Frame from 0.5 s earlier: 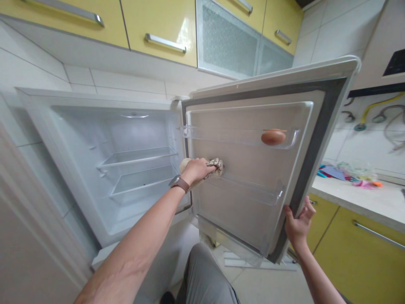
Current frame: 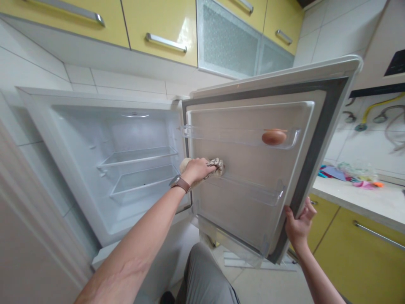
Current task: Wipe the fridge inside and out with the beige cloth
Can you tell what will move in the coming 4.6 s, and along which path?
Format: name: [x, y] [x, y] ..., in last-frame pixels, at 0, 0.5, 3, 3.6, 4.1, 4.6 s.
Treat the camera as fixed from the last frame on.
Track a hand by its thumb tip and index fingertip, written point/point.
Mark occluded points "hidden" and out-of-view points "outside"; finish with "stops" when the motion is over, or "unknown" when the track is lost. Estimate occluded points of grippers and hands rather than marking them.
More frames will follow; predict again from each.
beige patterned cloth: [211, 169] [211, 169] [189, 159] [257, 163] [265, 176] [260, 169]
white fridge door: [254, 165] [255, 164] [252, 170] [252, 167] [248, 165] [245, 163]
left hand: [215, 167]/[209, 171] [215, 167]/[209, 171] [205, 140]/[204, 149] [281, 169]/[281, 165] [279, 182]/[270, 185] [260, 161]/[261, 164]

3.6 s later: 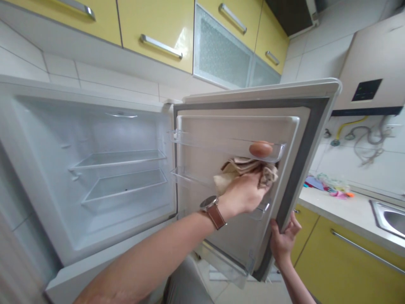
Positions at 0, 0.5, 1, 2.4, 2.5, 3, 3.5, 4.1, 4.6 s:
beige patterned cloth: [246, 172] [253, 186] [249, 179] [259, 237] [271, 229] [373, 158] [325, 124] [290, 204] [268, 251]
white fridge door: [240, 176] [237, 173] [235, 171] [238, 169] [238, 169] [233, 171] [230, 169] stops
left hand: [268, 179]/[268, 175] [267, 192]/[258, 194] [248, 171]/[249, 174] [247, 193]/[244, 196] [242, 192]/[240, 189] [222, 182]/[212, 190] stops

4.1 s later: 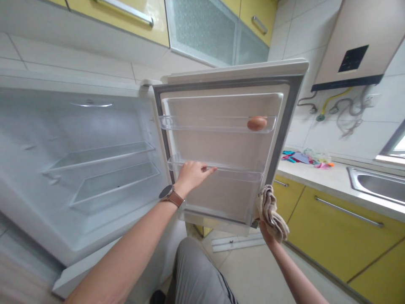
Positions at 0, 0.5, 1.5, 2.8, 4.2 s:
beige patterned cloth: [280, 179] [262, 222] [273, 204] [142, 200] hidden
white fridge door: [220, 152] [220, 152] [227, 151] [231, 154] [235, 158]
left hand: [216, 168]/[205, 175] [216, 167]/[204, 175] [217, 167]/[206, 174] [137, 193]/[139, 189] unknown

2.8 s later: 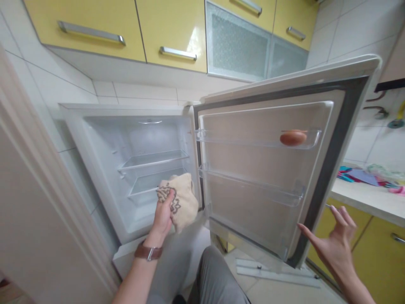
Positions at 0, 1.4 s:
right hand: [300, 225]/[336, 206] [289, 214]/[319, 204]

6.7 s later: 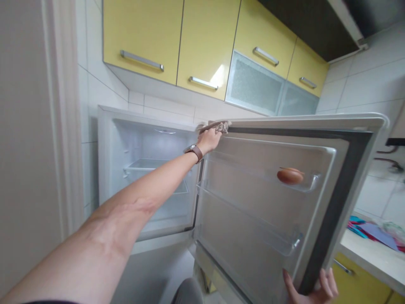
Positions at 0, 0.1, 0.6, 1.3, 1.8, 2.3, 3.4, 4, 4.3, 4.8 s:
beige patterned cloth: [214, 129] [222, 130] [283, 131] [221, 135] [191, 135] [211, 141] stops
white fridge door: [266, 207] [265, 206] [269, 204] [271, 207] [271, 202] stops
left hand: [218, 132]/[220, 136] [229, 133]/[230, 137] [288, 140]/[293, 134] [208, 121]/[211, 124] [188, 124]/[190, 128] [212, 148]/[213, 150] [215, 151]/[215, 149] stops

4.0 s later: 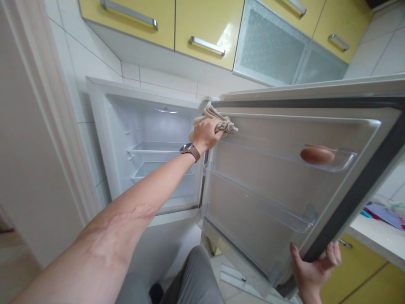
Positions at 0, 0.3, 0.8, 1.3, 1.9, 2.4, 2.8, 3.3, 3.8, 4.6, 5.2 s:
beige patterned cloth: [216, 121] [217, 122] [217, 120] [217, 121] [217, 121] [217, 120] [217, 120] [217, 120] [217, 121] [217, 120] [172, 171]
left hand: [222, 129]/[221, 129] [221, 129]/[221, 128] [222, 129]/[221, 128] [221, 129]/[221, 129] [222, 129]/[222, 127] [222, 129]/[222, 128] [222, 129]/[221, 128] [222, 129]/[222, 128] [221, 129]/[221, 128] [221, 130]/[221, 129] [163, 156]/[164, 159]
right hand: [286, 243]/[327, 245] [287, 243]/[328, 245] [286, 243]/[328, 245] [286, 244]/[329, 245] [286, 244]/[326, 245] [286, 244]/[327, 244] [286, 244]/[327, 245] [286, 244]/[326, 245] [287, 244]/[327, 245] [287, 242]/[330, 244] [290, 245]/[335, 246]

